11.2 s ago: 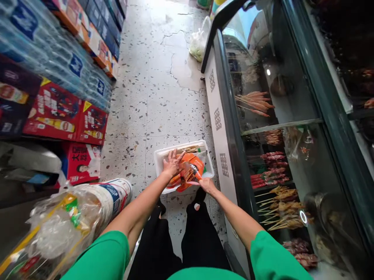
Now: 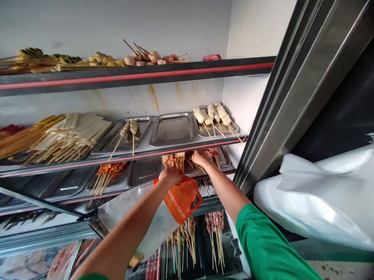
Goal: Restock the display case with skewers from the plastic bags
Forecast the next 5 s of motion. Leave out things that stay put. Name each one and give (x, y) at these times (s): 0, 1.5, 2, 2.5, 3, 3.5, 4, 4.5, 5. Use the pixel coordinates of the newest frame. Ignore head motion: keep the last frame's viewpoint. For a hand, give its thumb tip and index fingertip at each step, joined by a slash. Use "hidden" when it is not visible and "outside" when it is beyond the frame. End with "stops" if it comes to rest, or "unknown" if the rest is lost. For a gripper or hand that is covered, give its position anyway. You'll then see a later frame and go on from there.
orange and clear skewer bag: (159, 210) (162, 200) (161, 205) (158, 205) (157, 205) (160, 206) (165, 210) (169, 211) (173, 213)
left hand: (184, 172)/(175, 167) (181, 174)/(178, 165) (179, 178)/(176, 167) (176, 184)/(172, 167) (178, 183)/(172, 176) (183, 182)/(173, 179) (184, 180)/(175, 180) (182, 181)/(176, 181) (186, 186)/(176, 180)

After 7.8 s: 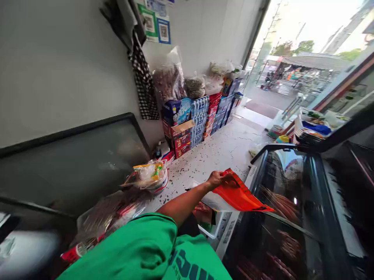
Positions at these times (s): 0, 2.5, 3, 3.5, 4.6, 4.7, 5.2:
orange and clear skewer bag: (231, 194) hidden hidden (158, 167) hidden hidden hidden

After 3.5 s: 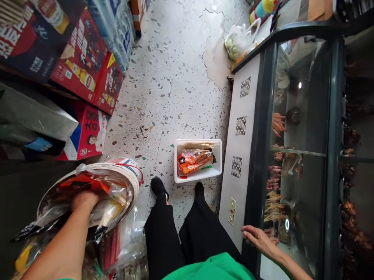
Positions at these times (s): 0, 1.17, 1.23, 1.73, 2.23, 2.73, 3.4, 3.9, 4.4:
clear bag of pale skewers: (198, 146) (200, 145) (198, 145) (193, 150) (187, 159) (194, 154) (324, 137) hidden hidden
left hand: (96, 196)/(91, 199) (203, 169)/(198, 169) (202, 167)/(197, 168) (199, 153)/(202, 157) (196, 163)/(195, 165) (206, 168)/(205, 168) outside/(345, 173) unknown
right hand: (245, 234)/(241, 235) (207, 149)/(209, 142) (206, 149)/(208, 142) (201, 162)/(202, 159) (205, 157)/(203, 157) (210, 165)/(204, 164) (353, 190)/(330, 190) outside unknown

